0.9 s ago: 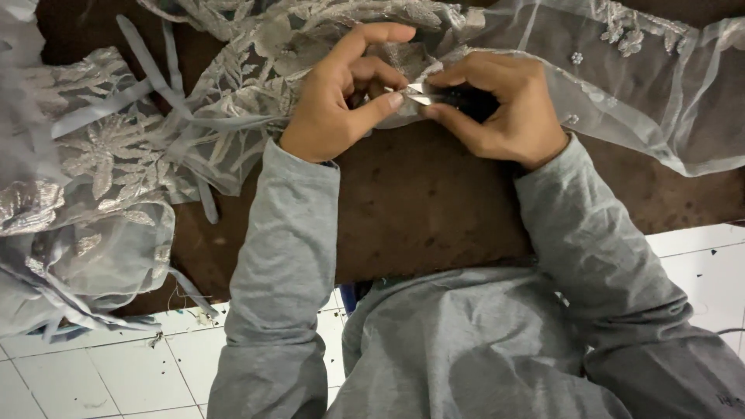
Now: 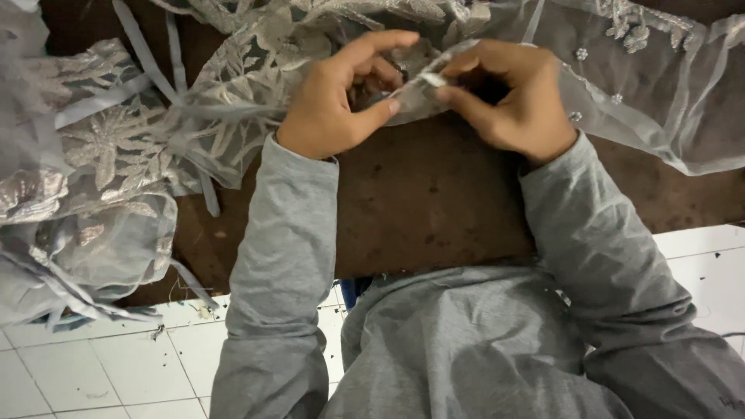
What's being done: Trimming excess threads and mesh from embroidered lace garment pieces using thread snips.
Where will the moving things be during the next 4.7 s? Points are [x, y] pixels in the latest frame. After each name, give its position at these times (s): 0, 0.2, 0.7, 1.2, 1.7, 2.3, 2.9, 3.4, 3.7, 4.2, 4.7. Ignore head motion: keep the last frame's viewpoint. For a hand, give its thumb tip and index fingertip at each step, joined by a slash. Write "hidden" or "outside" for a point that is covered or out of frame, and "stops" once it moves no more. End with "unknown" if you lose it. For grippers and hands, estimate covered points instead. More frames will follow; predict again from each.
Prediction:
black thread snips: [463, 84] [464, 72] [496, 192] [449, 165] [433, 176] [410, 169] [407, 169] [489, 148] [443, 176] [573, 182] [515, 82]
sheer embroidered lace piece with ties: [442, 58] [425, 57] [416, 81] [405, 88] [407, 87] [410, 88] [412, 89] [417, 90] [408, 88] [455, 101] [438, 100]
left hand: [401, 96]/[412, 39] [378, 103]/[380, 78] [378, 176]/[379, 180] [372, 171]/[373, 162] [376, 168]/[377, 164] [378, 169]/[377, 165] [377, 170]/[380, 166] [276, 266]/[272, 293] [310, 221]/[288, 193] [334, 276]/[303, 270] [267, 157]/[200, 114]
right hand: [436, 86]/[446, 77] [441, 79]/[456, 61] [465, 203]/[464, 171] [418, 165]/[424, 143] [414, 175]/[414, 155] [406, 171]/[403, 157] [403, 165]/[417, 169] [456, 150]/[464, 122] [442, 184]/[432, 153] [565, 201]/[550, 174] [505, 105]/[496, 33]

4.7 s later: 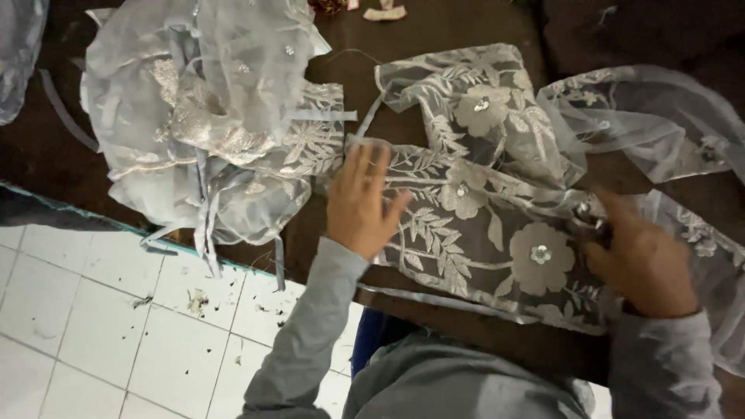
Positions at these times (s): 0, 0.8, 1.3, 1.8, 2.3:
black thread snips: [601, 230] [641, 257] outside outside outside
sheer embroidered lace piece with ties: [547, 215] [578, 255] [644, 259] [578, 122] [465, 99]
left hand: [411, 196]/[387, 151] [528, 329]/[555, 285] [606, 344]/[646, 284] [410, 65]/[431, 29] [518, 246]/[529, 176]
right hand: [587, 243]/[597, 193] [623, 262]/[620, 225] outside outside outside/[742, 338]

